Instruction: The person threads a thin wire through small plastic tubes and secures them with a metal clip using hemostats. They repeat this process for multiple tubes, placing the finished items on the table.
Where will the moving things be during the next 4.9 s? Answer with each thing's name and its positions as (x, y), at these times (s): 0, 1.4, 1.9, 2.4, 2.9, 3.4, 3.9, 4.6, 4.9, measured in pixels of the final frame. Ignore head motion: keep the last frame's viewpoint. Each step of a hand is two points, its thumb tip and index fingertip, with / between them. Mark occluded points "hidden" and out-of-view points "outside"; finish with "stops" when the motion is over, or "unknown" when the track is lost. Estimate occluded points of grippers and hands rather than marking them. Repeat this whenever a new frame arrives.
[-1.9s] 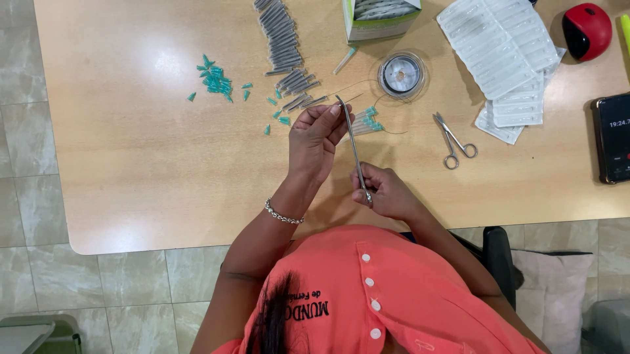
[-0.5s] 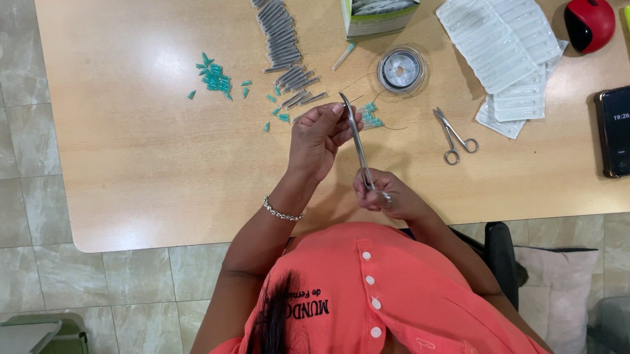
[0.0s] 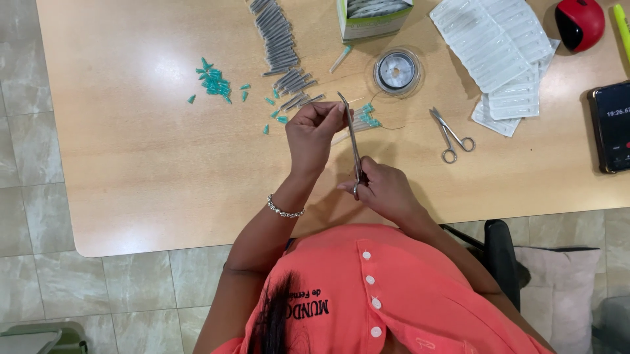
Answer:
long curved metal hemostat: (353, 146) (371, 167) stops
thin black wire strand: (376, 100) (383, 115) (380, 122) (395, 136) (424, 132) (455, 128) (423, 130) (391, 120) (396, 121)
thin metal needle: (343, 103) hidden (395, 150) hidden hidden hidden hidden (345, 148) (348, 152)
left hand: (341, 104)/(340, 108) (359, 139)/(365, 140) (377, 151)/(381, 155) (334, 142)/(342, 141) (149, 129)/(155, 125) (285, 117)/(270, 98) (342, 160)/(337, 166) (342, 155)/(344, 149) (345, 157)/(348, 152)
right hand: (341, 184)/(360, 180) (385, 180)/(386, 161) (386, 155)/(388, 149) (474, 125)/(480, 126) (583, 130)/(589, 125) (395, 120)/(399, 119) (355, 163)/(362, 165) (363, 141)/(356, 136) (351, 134)/(346, 135)

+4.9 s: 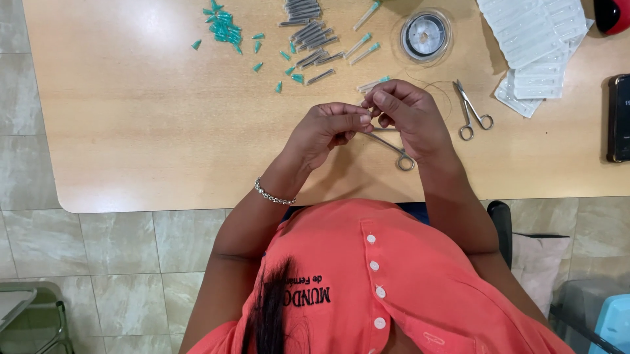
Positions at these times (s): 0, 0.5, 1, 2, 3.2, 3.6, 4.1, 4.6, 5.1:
long curved metal hemostat: (384, 139) (384, 139) (384, 139) (384, 139) (384, 139) (384, 139) (385, 138) (382, 147) (413, 132)
thin metal needle: (371, 114) (373, 113) (375, 115) (377, 117) (379, 123) (381, 126) (374, 105) (366, 92) (377, 88)
left hand: (368, 119)/(369, 115) (371, 120)/(372, 114) (372, 123)/(375, 117) (375, 124)/(377, 117) (378, 127)/(378, 123) (378, 133)/(379, 128) (373, 116)/(373, 110) (363, 101)/(363, 95) (376, 94)/(376, 87)
right hand: (377, 95)/(370, 96) (375, 96)/(375, 103) (374, 104)/(374, 108) (376, 104)/(374, 109) (378, 114)/(374, 112) (379, 116)/(374, 117) (409, 167)/(410, 134) (422, 166)/(417, 145) (422, 197)/(383, 165)

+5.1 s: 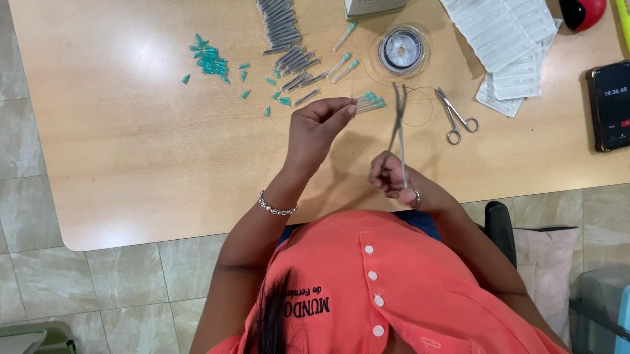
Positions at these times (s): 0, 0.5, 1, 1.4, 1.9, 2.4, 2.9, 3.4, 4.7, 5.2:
long curved metal hemostat: (398, 138) (380, 138) (382, 137) (380, 135) (381, 137) (384, 146) (384, 137) (384, 137) (419, 148) (412, 148)
thin black wire strand: (409, 89) (405, 91) (407, 90) (406, 90) (407, 89) (406, 92) (410, 95) (411, 93) (433, 82) (408, 89)
thin metal needle: (355, 100) (374, 106) (376, 106) (373, 106) (373, 108) (361, 97) (376, 109) (376, 107) (404, 100) (389, 109)
left hand: (355, 106)/(354, 100) (370, 116)/(371, 110) (373, 116)/(374, 107) (371, 115)/(373, 106) (367, 116)/(370, 113) (361, 104)/(364, 99) (371, 119)/(374, 111) (369, 117)/(372, 110) (401, 111)/(403, 101) (384, 119)/(388, 108)
right hand: (411, 200)/(372, 173) (419, 189)/(362, 181) (418, 184)/(368, 182) (397, 180)/(375, 184) (403, 178)/(373, 187) (409, 194)/(369, 193) (431, 172)/(374, 188) (419, 176)/(381, 190) (413, 203)/(417, 192) (415, 205)/(424, 191)

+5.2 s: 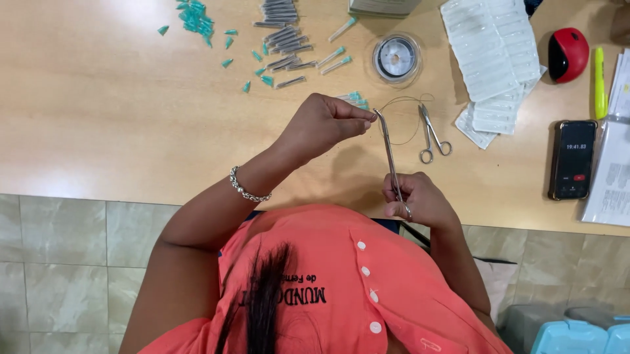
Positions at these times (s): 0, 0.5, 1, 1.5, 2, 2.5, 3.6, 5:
long curved metal hemostat: (390, 159) (388, 160) (383, 160) (380, 161) (376, 162) (379, 162) (340, 151) (340, 151)
thin black wire strand: (399, 98) (395, 98) (392, 99) (391, 99) (388, 102) (387, 107) hidden hidden
thin metal needle: (376, 114) (370, 112) (367, 114) (364, 117) (358, 116) (347, 120) hidden hidden
left hand: (369, 123)/(375, 113) (360, 121)/(368, 113) (361, 122)/(368, 114) (360, 125)/(366, 118) (354, 125)/(359, 118) (337, 127)/(346, 116) (325, 108)/(324, 105) (314, 95)/(319, 93)
right hand: (381, 216)/(392, 204) (383, 218)/(392, 206) (375, 206)/(389, 200) (371, 214)/(387, 203) (365, 204)/(385, 201) (366, 208)/(386, 189) (328, 94)/(330, 95) (324, 85)/(328, 87)

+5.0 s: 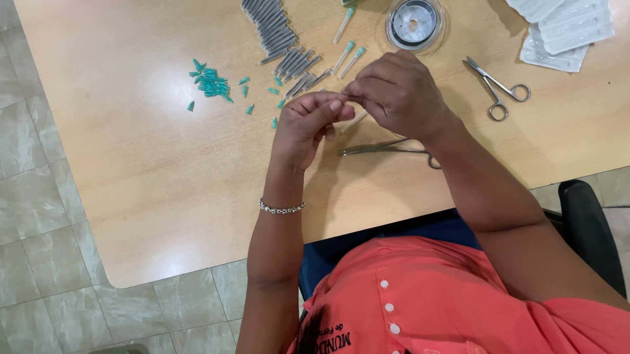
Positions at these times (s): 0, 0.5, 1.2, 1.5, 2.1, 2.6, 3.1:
left hand: (339, 105)/(344, 100) (354, 112)/(360, 100) (331, 101)/(330, 115) (351, 115)/(354, 106) (338, 121)/(344, 102) (348, 119)/(351, 102) (331, 102)/(330, 84)
right hand: (344, 90)/(349, 91) (361, 93)/(361, 97) (348, 114)/(352, 117) (362, 91)/(365, 91) (353, 91)/(355, 93) (356, 95)/(361, 93) (349, 110)/(351, 119)

